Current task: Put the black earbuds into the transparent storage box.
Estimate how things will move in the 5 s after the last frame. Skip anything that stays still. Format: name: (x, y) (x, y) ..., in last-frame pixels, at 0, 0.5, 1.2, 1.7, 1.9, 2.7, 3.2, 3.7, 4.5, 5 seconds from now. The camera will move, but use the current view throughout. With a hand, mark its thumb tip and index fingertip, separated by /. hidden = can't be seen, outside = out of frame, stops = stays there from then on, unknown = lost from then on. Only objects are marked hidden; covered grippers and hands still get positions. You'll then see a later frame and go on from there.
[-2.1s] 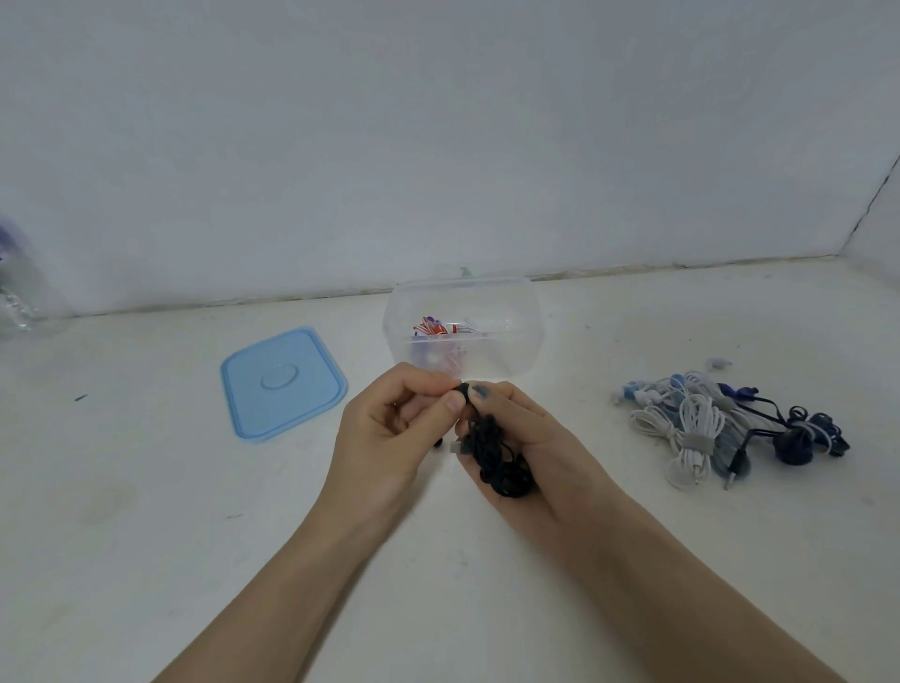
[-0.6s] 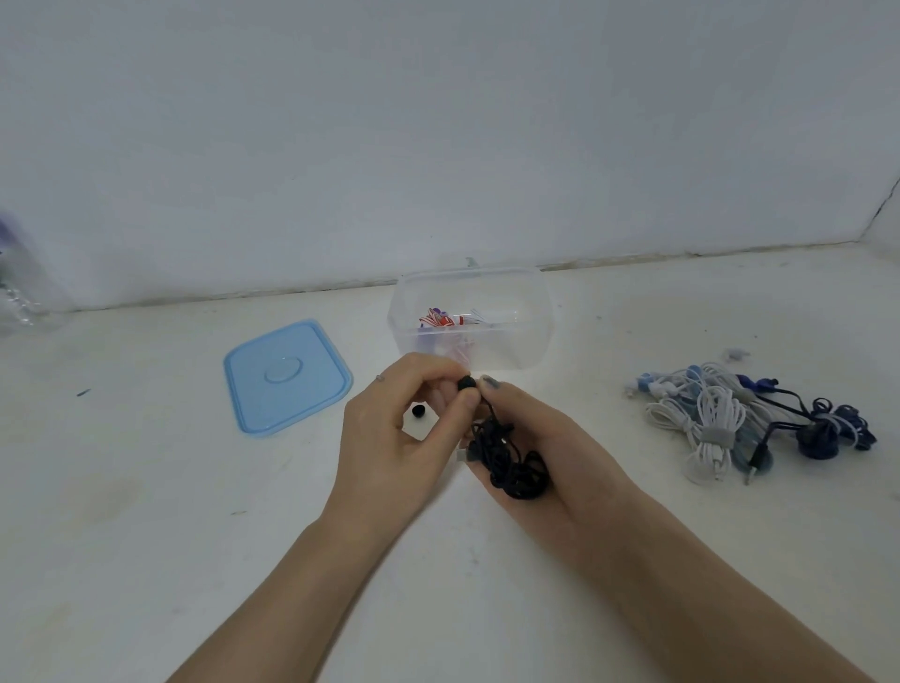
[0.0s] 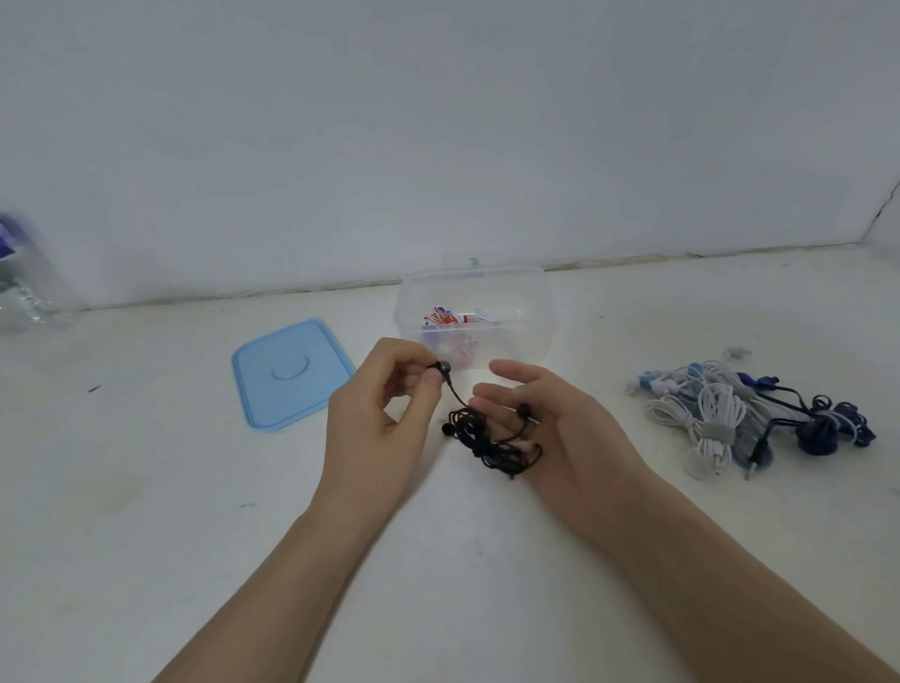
black wired earbuds: (487, 434) (483, 440) (550, 447) (550, 450) (548, 451) (528, 460) (525, 459) (517, 461) (498, 461) (489, 460)
black silicone ear tip: (447, 430) (447, 430) (448, 429) (449, 428) (457, 427) (478, 414) (480, 412) (482, 410) (471, 407) (474, 397)
left hand: (432, 374)/(440, 372) (430, 382)/(431, 384) (467, 459)/(473, 444) (444, 434)/(454, 431) (449, 429)/(452, 429) (471, 427)/(479, 416) (472, 420)/(481, 412) (476, 418)/(487, 402) (464, 408)/(459, 400) (470, 405)/(462, 400)
right hand: (508, 401)/(489, 372) (528, 408)/(514, 393) (537, 374)/(539, 393) (526, 380)/(526, 389) (521, 386)/(521, 391) (496, 411)/(489, 396) (501, 410)/(491, 401) (501, 411)/(496, 403) (486, 411)/(480, 408) (485, 405)/(476, 394)

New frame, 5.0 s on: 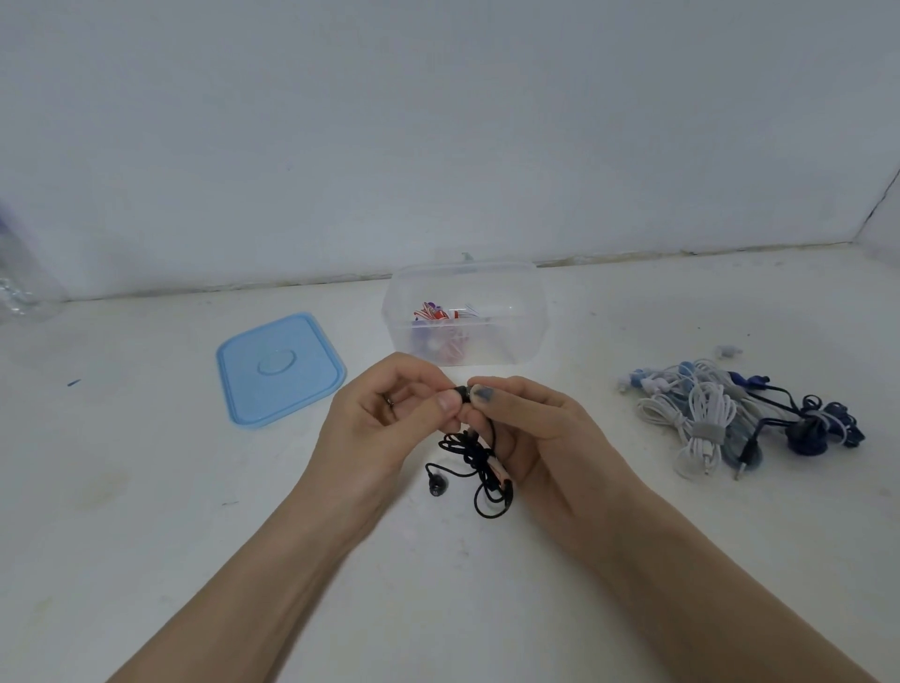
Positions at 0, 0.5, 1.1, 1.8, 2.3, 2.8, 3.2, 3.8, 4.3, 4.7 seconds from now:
black silicone ear tip: (461, 394) (465, 383) (458, 400) (465, 412) (465, 409) (464, 401) (473, 393) (473, 394) (465, 393) (471, 387)
left hand: (458, 403)/(449, 397) (462, 394)/(455, 383) (456, 410)/(459, 397) (466, 421)/(455, 412) (459, 419)/(458, 411) (455, 411)/(459, 398) (465, 399)/(470, 396) (459, 394)/(464, 391) (459, 398)/(465, 397) (453, 393)/(459, 396)
right hand: (473, 402)/(464, 391) (472, 396)/(468, 388) (474, 406)/(468, 389) (475, 416)/(477, 414) (474, 411)/(468, 405) (475, 403)/(470, 398) (482, 398)/(464, 386) (478, 400)/(458, 391) (474, 402)/(448, 393) (476, 397)/(457, 396)

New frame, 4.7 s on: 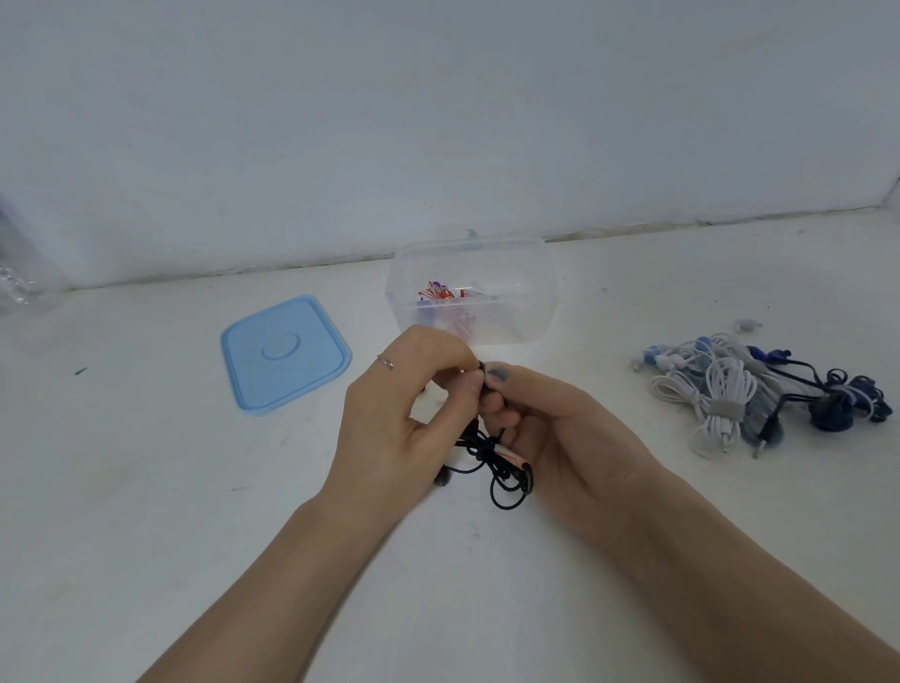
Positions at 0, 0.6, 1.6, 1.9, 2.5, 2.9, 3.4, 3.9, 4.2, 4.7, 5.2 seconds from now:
black silicone ear tip: (480, 368) (480, 369) (474, 382) (478, 386) (479, 381) (473, 381) (458, 377) (460, 379) (466, 384) (468, 393) (465, 394)
left hand: (461, 374)/(468, 377) (467, 367)/(463, 379) (469, 384)/(457, 395) (467, 385)/(454, 397) (473, 387)/(467, 379) (466, 387)/(472, 372) (457, 388)/(458, 377) (458, 389)/(458, 384) (455, 394)/(464, 384) (458, 398)/(466, 392) (458, 408)/(460, 393)
right hand: (485, 378)/(465, 377) (488, 374)/(467, 369) (489, 381)/(471, 380) (484, 380)/(456, 375) (482, 378)/(453, 376) (481, 381)/(459, 378) (494, 383)/(485, 368) (490, 382)/(490, 362) (486, 386)/(489, 372) (484, 392)/(486, 384) (481, 399)/(480, 395)

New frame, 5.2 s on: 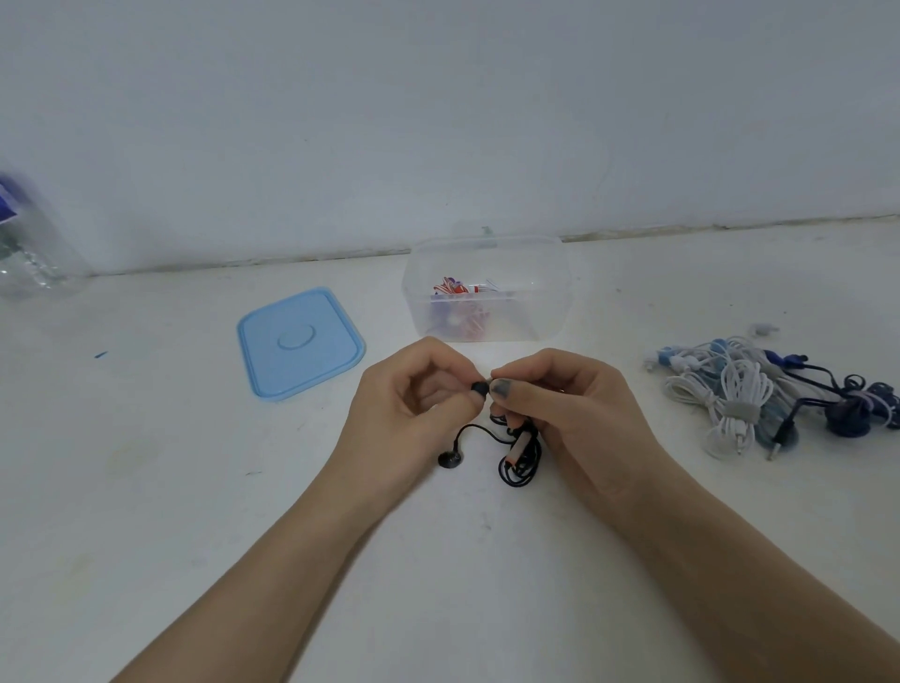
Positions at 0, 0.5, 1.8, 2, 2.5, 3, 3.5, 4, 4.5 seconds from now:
black wired earbuds: (513, 441) (512, 447) (506, 445) (508, 446) (501, 449) (498, 457) (499, 455) (504, 452) (511, 445)
black silicone ear tip: (480, 387) (481, 388) (496, 375) (497, 375) (485, 382) (480, 388) (480, 381) stops
left hand: (472, 401)/(475, 385) (480, 401)/(471, 390) (482, 383)/(490, 370) (482, 378)/(498, 364) (480, 392)/(476, 383) (476, 390)/(460, 392) (478, 388)/(480, 377) (474, 379)/(476, 380) (470, 382)/(474, 383)
right hand: (496, 392)/(495, 388) (495, 396)/(495, 390) (505, 380)/(493, 375) (512, 378)/(494, 370) (495, 381)/(471, 372) (488, 382)/(457, 388) (487, 380)/(454, 382) (494, 385)/(472, 379) (500, 386)/(479, 367)

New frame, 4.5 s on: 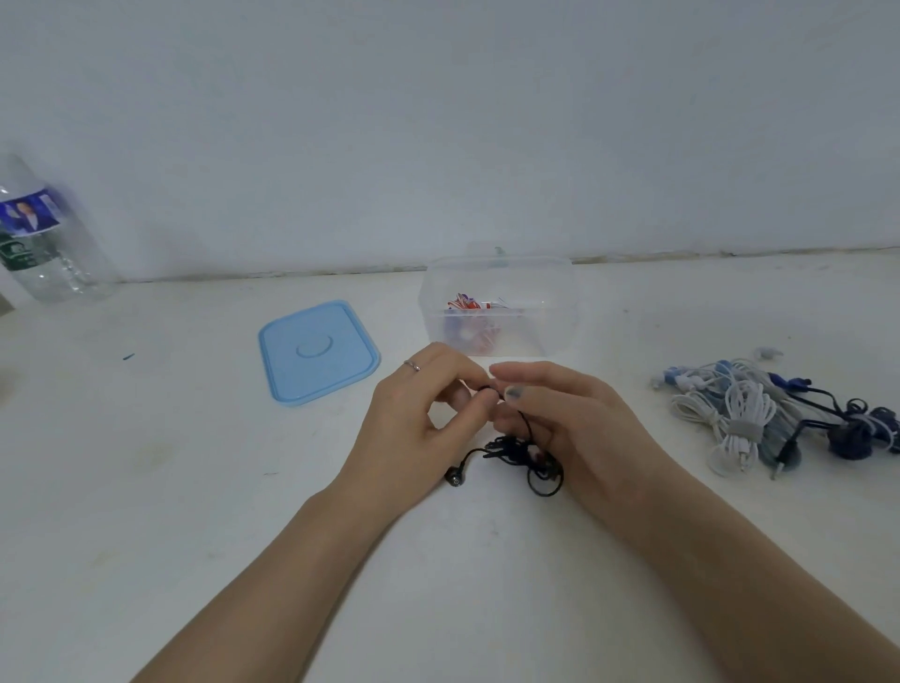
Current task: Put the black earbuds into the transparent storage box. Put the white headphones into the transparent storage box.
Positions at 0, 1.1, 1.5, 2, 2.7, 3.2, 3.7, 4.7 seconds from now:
black wired earbuds: (520, 453) (505, 234) (505, 300) stops
white coiled earphones: (695, 408) (695, 408) (695, 408) (655, 413) (594, 421) (556, 400) (512, 377) (489, 366)
white earphones with gray strap: (744, 425) (744, 425) (744, 425) (744, 425) (687, 451) (638, 450) (677, 445) (719, 425)
light blue earphones: (778, 424) (778, 424) (778, 424) (765, 436) (744, 457) (733, 458) (724, 458) (741, 451)
black silicone ear tip: (492, 391) (411, 412) (411, 412) (411, 412) (411, 412) (411, 412) hidden hidden
left hand: (482, 392)/(486, 393) (475, 234)/(476, 254) (489, 264)/(495, 267) (583, 396)/(585, 402) (604, 429)/(597, 394) (554, 396)/(550, 379) (489, 343)/(492, 350) (446, 337)/(464, 352)
right hand: (511, 397)/(491, 378) (521, 244)/(513, 232) (583, 249)/(573, 255) (691, 388)/(664, 372) (607, 363)/(586, 330) (605, 421)/(585, 377) (652, 397)/(621, 386) (496, 372)/(479, 355)

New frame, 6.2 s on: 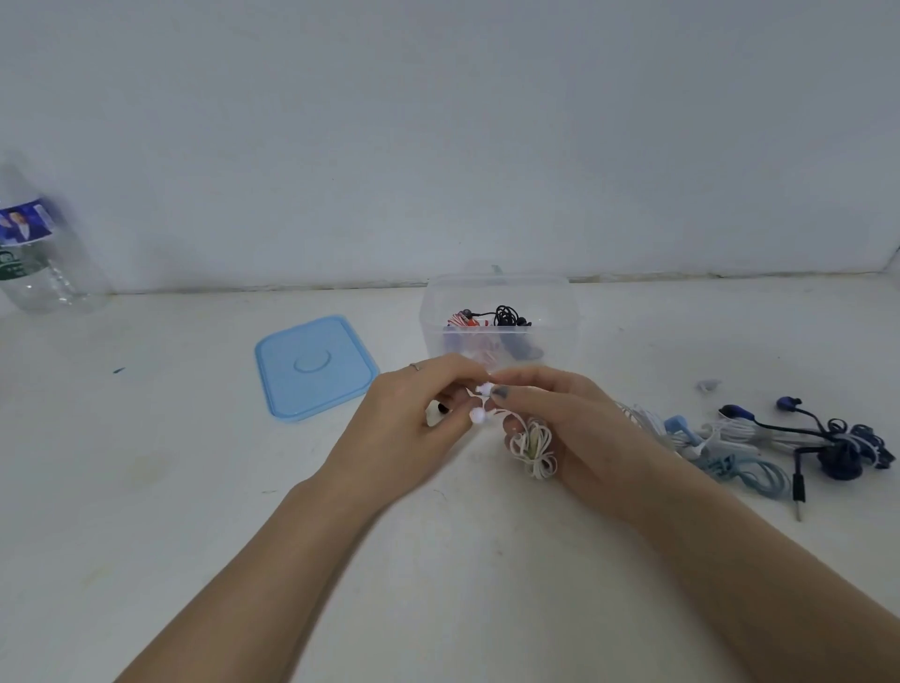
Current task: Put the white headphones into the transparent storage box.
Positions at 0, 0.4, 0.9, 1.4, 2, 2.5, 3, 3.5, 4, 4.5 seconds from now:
white coiled earphones: (529, 441) (546, 432) (547, 436) (546, 439) (545, 439) (547, 440) (554, 446) (563, 442) (555, 444) (534, 432)
white silicone ear tip: (478, 407) (478, 407) (478, 407) (477, 389) (487, 389) (495, 388) (499, 389) (516, 375) (509, 376) (512, 367)
left hand: (476, 397)/(488, 386) (466, 422)/(469, 411) (470, 417)/(473, 405) (471, 394)/(468, 392) (479, 401)/(486, 395) (486, 395)/(498, 389) (490, 394)/(497, 389) (465, 399)/(474, 394) (479, 406)/(479, 403) (477, 401)/(478, 397)
right hand: (491, 394)/(482, 392) (517, 386)/(506, 370) (517, 389)/(501, 378) (513, 390)/(502, 378) (509, 389)/(498, 379) (510, 393)/(506, 388) (509, 395)/(504, 391) (524, 379)/(511, 370) (521, 395)/(502, 367) (521, 392)/(505, 365)

